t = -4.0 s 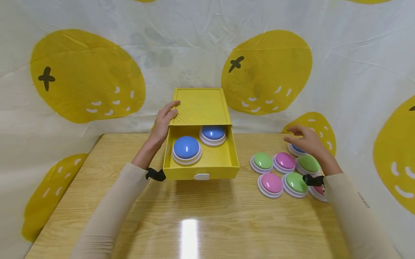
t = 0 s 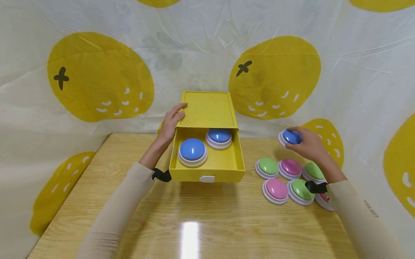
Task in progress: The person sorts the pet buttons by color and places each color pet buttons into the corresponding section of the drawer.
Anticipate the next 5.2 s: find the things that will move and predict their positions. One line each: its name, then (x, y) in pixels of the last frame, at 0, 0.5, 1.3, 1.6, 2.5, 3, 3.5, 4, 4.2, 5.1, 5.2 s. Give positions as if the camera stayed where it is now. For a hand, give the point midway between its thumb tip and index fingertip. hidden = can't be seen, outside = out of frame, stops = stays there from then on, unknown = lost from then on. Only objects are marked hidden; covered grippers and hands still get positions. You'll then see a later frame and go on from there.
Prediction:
blue pet button: (290, 138) (283, 137) (272, 137) (268, 138) (255, 137) (255, 136) (247, 137) (230, 143) (229, 145) (222, 156) (221, 156)
right hand: (290, 138) (283, 137) (272, 137) (268, 139) (255, 140) (255, 138) (247, 140) (231, 146) (229, 147) (221, 161) (221, 161)

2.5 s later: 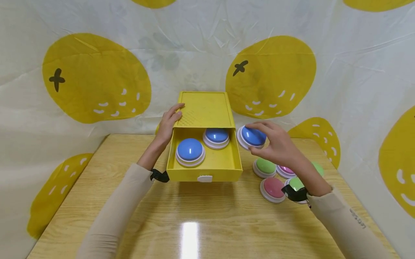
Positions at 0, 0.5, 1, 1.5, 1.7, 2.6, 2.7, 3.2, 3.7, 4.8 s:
blue pet button: (252, 137) (252, 136) (244, 136) (227, 143) (226, 144) (219, 155) stops
right hand: (252, 139) (252, 137) (244, 139) (228, 146) (226, 147) (218, 160) (219, 161) (221, 161) (221, 160) (222, 156)

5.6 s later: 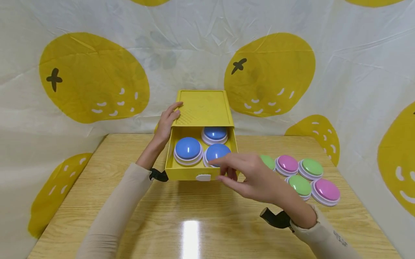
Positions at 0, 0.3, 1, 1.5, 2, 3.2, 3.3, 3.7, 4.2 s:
yellow drawer with white tab: (203, 155) (203, 155) (203, 155) (203, 155) (203, 154) (202, 148) (202, 147) (202, 145) (202, 143)
right hand: (216, 174) (212, 185) (210, 183) (208, 182) (208, 178) (206, 166) (206, 165) (206, 160) (206, 156)

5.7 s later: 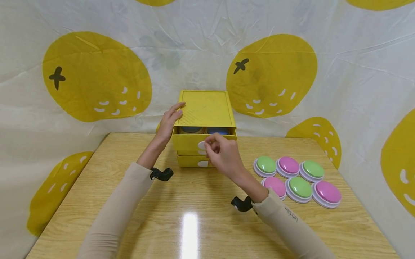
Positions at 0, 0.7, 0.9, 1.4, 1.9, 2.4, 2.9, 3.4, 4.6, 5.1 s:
yellow drawer with white tab: (202, 153) (202, 153) (202, 153) (202, 153) (203, 150) (203, 152) (204, 155) (204, 160) (204, 168) (203, 169)
right hand: (208, 145) (208, 139) (208, 138) (208, 136) (209, 151) (210, 154) (211, 161) (211, 174) (210, 192) (210, 193)

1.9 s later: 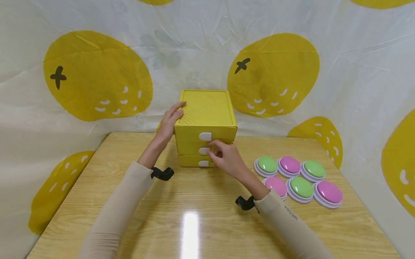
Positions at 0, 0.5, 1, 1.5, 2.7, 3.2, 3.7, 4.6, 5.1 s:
yellow drawer with white tab: (204, 150) (204, 151) (205, 155) (205, 160) (205, 168) stops
right hand: (210, 151) (211, 154) (212, 161) (212, 174) (211, 192) (211, 193) (211, 194) (222, 182) (248, 155)

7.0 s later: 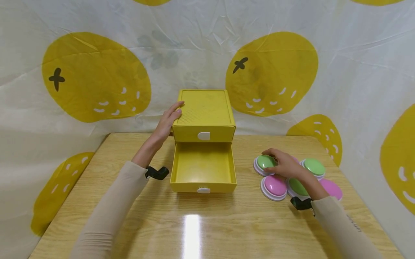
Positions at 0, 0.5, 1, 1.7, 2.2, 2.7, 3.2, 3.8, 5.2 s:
green pet button: (265, 164) (265, 164) (265, 163) (265, 159) (264, 151) (258, 147) (252, 146) (238, 147) (203, 154)
right hand: (268, 162) (267, 165) (267, 165) (268, 159) (266, 152) (261, 149) (255, 149) (240, 150) (204, 158)

